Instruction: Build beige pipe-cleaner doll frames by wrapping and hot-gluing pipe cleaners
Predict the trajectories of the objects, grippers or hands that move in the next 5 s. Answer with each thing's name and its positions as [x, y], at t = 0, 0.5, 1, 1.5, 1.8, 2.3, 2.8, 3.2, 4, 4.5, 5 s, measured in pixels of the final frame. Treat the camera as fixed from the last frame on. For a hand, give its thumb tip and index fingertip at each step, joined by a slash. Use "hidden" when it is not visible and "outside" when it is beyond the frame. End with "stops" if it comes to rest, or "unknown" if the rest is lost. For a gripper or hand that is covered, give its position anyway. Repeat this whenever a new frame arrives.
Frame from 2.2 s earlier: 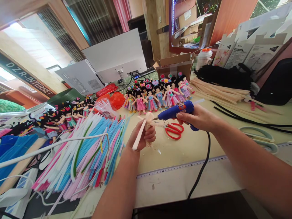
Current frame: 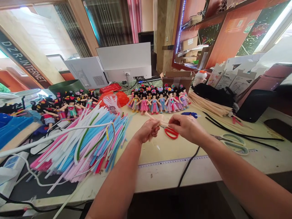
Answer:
blue hot glue gun: [191, 116] [191, 116] [191, 116] [191, 116] [191, 116] [191, 116] [191, 116] [191, 116] [191, 117] [177, 111] [176, 114]
beige pipe-cleaner doll frame: [155, 125] [156, 127] [158, 126] [158, 125] [159, 124] [159, 123] [157, 125] [156, 125] [151, 121] [151, 123] [152, 125]
left hand: [161, 122]/[156, 125] [162, 122]/[160, 125] [162, 122]/[155, 123] [165, 124]/[155, 121] [164, 121]/[156, 123] [163, 122]/[159, 126] [160, 123]/[158, 124] [161, 118]/[158, 123] [152, 113]/[152, 119] [151, 117]/[153, 121] [152, 119]/[155, 123]
right hand: [170, 126]/[171, 128] [172, 125]/[172, 127] [170, 124]/[171, 126] [166, 123]/[169, 126] [166, 124]/[168, 127] [167, 124]/[167, 127] [166, 126]/[166, 129] [167, 125]/[168, 129] [184, 120]/[192, 124] [172, 116]/[169, 121] [170, 119]/[169, 123]

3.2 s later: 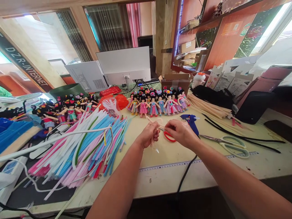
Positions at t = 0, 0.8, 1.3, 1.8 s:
blue hot glue gun: [191, 120] [189, 119] [175, 114] [174, 117]
beige pipe-cleaner doll frame: [155, 128] [149, 124] [150, 126] [151, 128]
left hand: [160, 121]/[157, 126] [150, 116]/[151, 122] [150, 119]/[152, 124] [151, 121]/[154, 125]
right hand: [166, 128]/[167, 132] [183, 122]/[191, 126] [171, 119]/[168, 123] [169, 121]/[168, 126]

